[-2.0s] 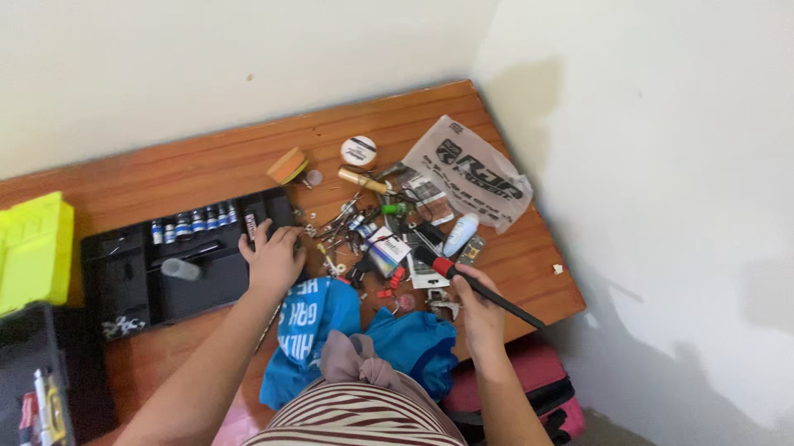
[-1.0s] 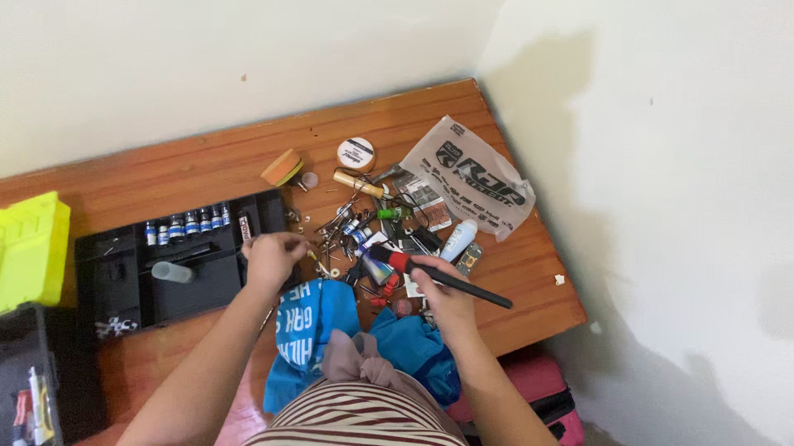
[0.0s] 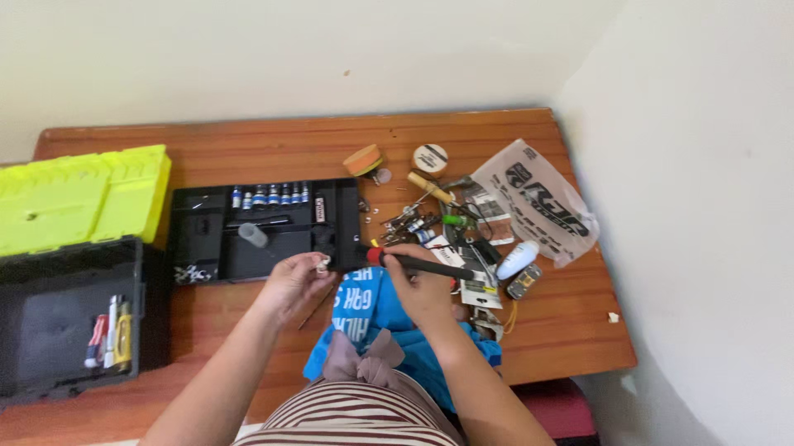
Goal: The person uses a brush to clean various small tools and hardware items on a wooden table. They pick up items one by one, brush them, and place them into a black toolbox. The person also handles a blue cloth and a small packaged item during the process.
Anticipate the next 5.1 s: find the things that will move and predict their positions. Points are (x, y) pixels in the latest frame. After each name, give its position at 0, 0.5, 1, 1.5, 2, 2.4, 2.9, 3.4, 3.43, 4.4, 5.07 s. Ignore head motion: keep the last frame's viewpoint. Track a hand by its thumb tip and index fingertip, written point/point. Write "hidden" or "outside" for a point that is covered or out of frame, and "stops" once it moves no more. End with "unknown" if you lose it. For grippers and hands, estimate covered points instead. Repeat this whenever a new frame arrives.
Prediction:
black brush with red collar: (409, 263) (409, 273) (488, 279) (526, 297) (543, 296) (541, 290) (534, 282) (510, 268) (510, 268) (524, 280) (449, 264)
small white cable clip: (323, 264) (213, 266) hidden hidden hidden hidden hidden hidden hidden hidden hidden
left hand: (318, 257)/(325, 257) (215, 263)/(210, 261) (278, 245)/(273, 230) (354, 239)/(354, 237) (376, 235)/(374, 228) (370, 247)/(368, 249) (365, 214)/(369, 209) (368, 220)/(367, 219) (369, 220)/(368, 219) (374, 227)/(374, 224) (375, 257)/(374, 248)
right hand: (389, 260)/(390, 253) (387, 271)/(383, 265) (469, 267)/(466, 261) (505, 286)/(502, 280) (524, 284)/(520, 278) (520, 279)/(515, 273) (513, 270)/(509, 265) (489, 258)/(485, 253) (489, 259)/(485, 254) (503, 270)/(499, 265) (434, 262)/(432, 255)

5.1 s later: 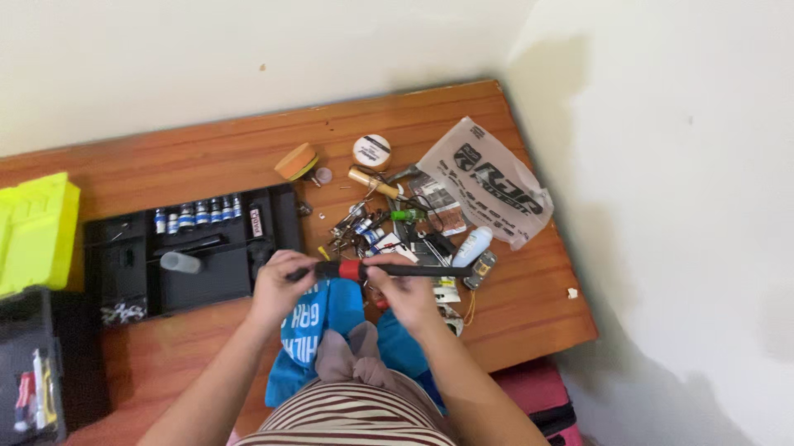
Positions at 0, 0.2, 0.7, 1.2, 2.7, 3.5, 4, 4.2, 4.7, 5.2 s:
black brush with red collar: (391, 270) (373, 268) (363, 273) (316, 324) (372, 325) (303, 316) (364, 298) (407, 289) (455, 312) (451, 309)
small white cable clip: (306, 271) (225, 274) (133, 308) hidden hidden hidden hidden hidden hidden hidden
small white cable clip: hidden hidden hidden hidden hidden (237, 324) (136, 303) hidden hidden hidden
left hand: (315, 270)/(313, 261) (226, 282)/(219, 276) (139, 308)/(132, 313) (200, 316)/(192, 303) (278, 301)/(279, 290) (235, 326)/(239, 312) (143, 303)/(126, 298) (182, 279)/(159, 267) (302, 216)/(303, 211) (314, 232)/(307, 219)
right hand: (374, 270)/(372, 262) (345, 270)/(342, 261) (341, 271)/(340, 266) (297, 328)/(295, 321) (349, 323)/(348, 311) (280, 319)/(280, 314) (341, 292)/(338, 287) (386, 278)/(383, 272) (435, 300)/(434, 293) (432, 299)/(428, 292)

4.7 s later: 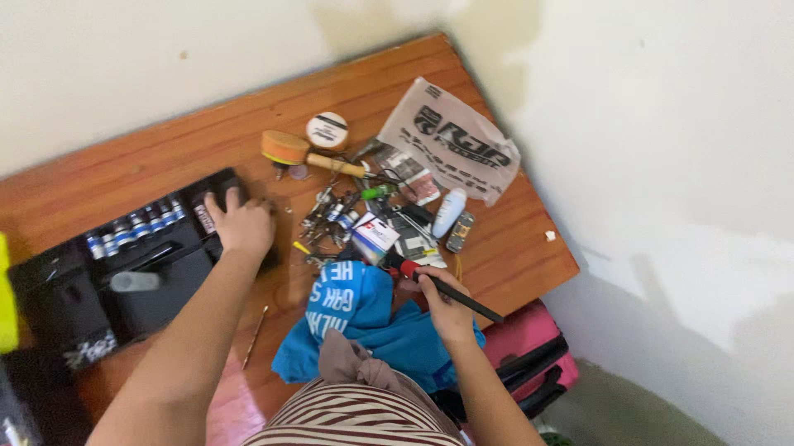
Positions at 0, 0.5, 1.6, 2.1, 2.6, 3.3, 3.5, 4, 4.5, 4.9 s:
black brush with red collar: (444, 289) (440, 286) (349, 284) (314, 299) (343, 290) (398, 283) (408, 281) (417, 297) (441, 312) (442, 312)
small metal hardware piece: hidden hidden (254, 273) (96, 325) (62, 281) hidden hidden hidden hidden hidden
left hand: (267, 214)/(266, 207) (283, 228)/(272, 216) (255, 276)/(269, 265) (97, 323)/(91, 323) (64, 285)/(53, 281) (95, 256)/(72, 241) (189, 242)/(175, 223) (288, 227)/(284, 212) (285, 216)/(283, 216) (314, 230)/(317, 223)
right hand: (422, 280)/(419, 273) (419, 279)/(414, 272) (317, 290)/(310, 285) (285, 305)/(278, 298) (311, 290)/(307, 282) (372, 274)/(367, 264) (388, 273)/(382, 259) (402, 295)/(395, 272) (426, 306)/(421, 283) (429, 307)/(421, 285)

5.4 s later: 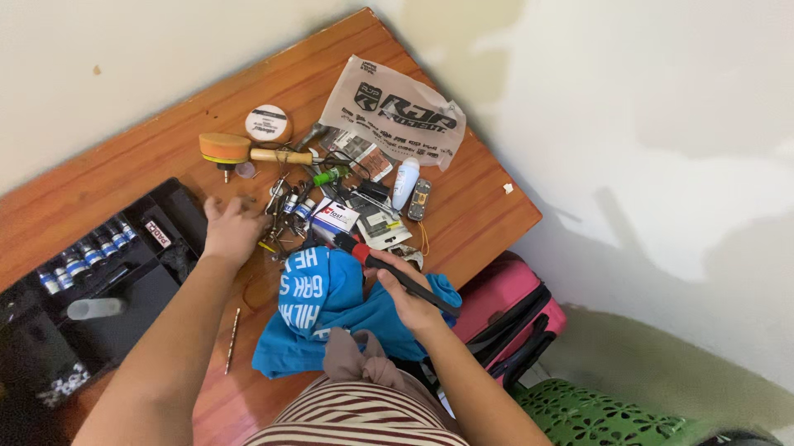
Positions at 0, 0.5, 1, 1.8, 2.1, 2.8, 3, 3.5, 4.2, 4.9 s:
black brush with red collar: (396, 275) (388, 272) (324, 231) (215, 243) (196, 261) (205, 282) (235, 275) (345, 202) (320, 240) (218, 282)
small white cable clip: hidden hidden hidden (173, 261) (156, 276) (109, 333) (54, 347) hidden hidden hidden
left hand: (254, 228)/(265, 222) (268, 237)/(266, 230) (246, 228)/(252, 225) (166, 261)/(171, 263) (147, 275)/(153, 275) (95, 331)/(103, 329) (42, 349)/(46, 346) (65, 366)/(46, 373) (235, 299)/(225, 298) (187, 315)/(195, 317)
right hand: (380, 271)/(372, 253) (371, 271)/(363, 256) (297, 238)/(292, 231) (180, 256)/(180, 249) (158, 276)/(160, 271) (172, 297)/(171, 292) (208, 288)/(206, 286) (327, 193)/(321, 197) (299, 251)/(300, 244) (180, 301)/(181, 294)

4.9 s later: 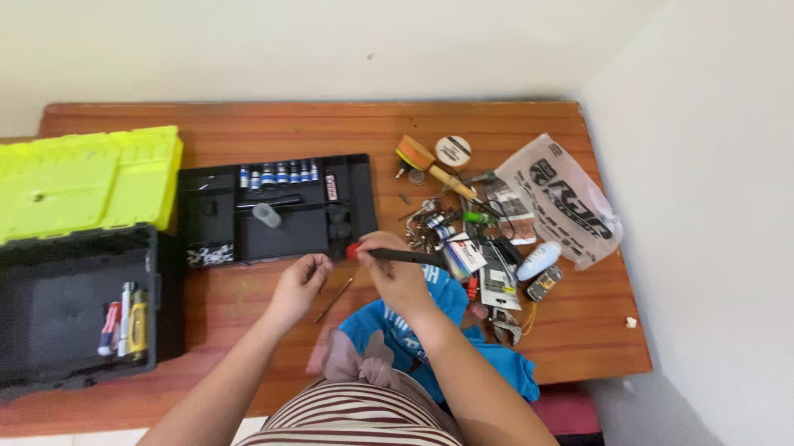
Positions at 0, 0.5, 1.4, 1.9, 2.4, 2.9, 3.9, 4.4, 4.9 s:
black brush with red collar: (392, 255) (265, 286) (177, 264) (222, 260) (265, 257) (383, 272) (389, 277) (339, 320) (377, 301)
thin red wire: (333, 261) (249, 267) (83, 278) (121, 261) (120, 264) stops
long metal drill bit: (334, 300) (334, 300) (334, 300) (334, 300) (334, 300) (334, 300) (315, 269) (294, 239) (300, 242)
left hand: (328, 265)/(330, 269) (265, 295)/(265, 296) (76, 296)/(75, 285) (104, 276)/(98, 264) (154, 263)/(136, 239) (259, 277)/(263, 269) (305, 279)/(313, 277) (283, 267)/(295, 267) (287, 266)/(301, 262)
right hand: (361, 254)/(363, 250) (278, 289)/(269, 275) (158, 281)/(160, 277) (196, 273)/(199, 269) (246, 246)/(234, 253) (354, 258)/(356, 254) (347, 269)/(347, 258) (315, 289)/(307, 279) (332, 269)/(325, 258)

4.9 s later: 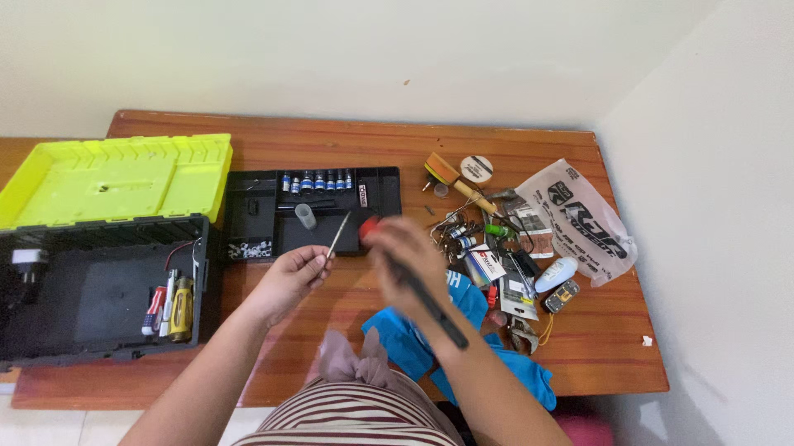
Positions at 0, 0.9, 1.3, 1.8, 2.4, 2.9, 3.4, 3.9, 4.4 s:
black brush with red collar: (412, 282) (388, 283) (354, 280) (358, 284) (373, 268) (517, 274) (584, 338) (581, 351) (519, 305)
long metal drill bit: (336, 237) (304, 237) (311, 252) (180, 252) (188, 289) hidden hidden hidden hidden
chrome socket with blue band: hidden hidden hidden hidden hidden hidden hidden (452, 242) (414, 242)
left hand: (324, 258)/(335, 256) (310, 258)/(314, 248) (311, 275)/(315, 255) (204, 276)/(191, 260) (197, 290)/(193, 285) (329, 225)/(325, 215) (450, 247)/(454, 233) (447, 246)/(457, 233) (401, 232)/(411, 237)
right hand: (373, 252)/(369, 240) (342, 280)/(339, 270) (323, 275)/(320, 266) (321, 286)/(319, 278) (342, 267)/(342, 257) (497, 256)/(495, 252) (560, 311)/(560, 305) (557, 328)/(558, 320) (485, 284)/(490, 272)

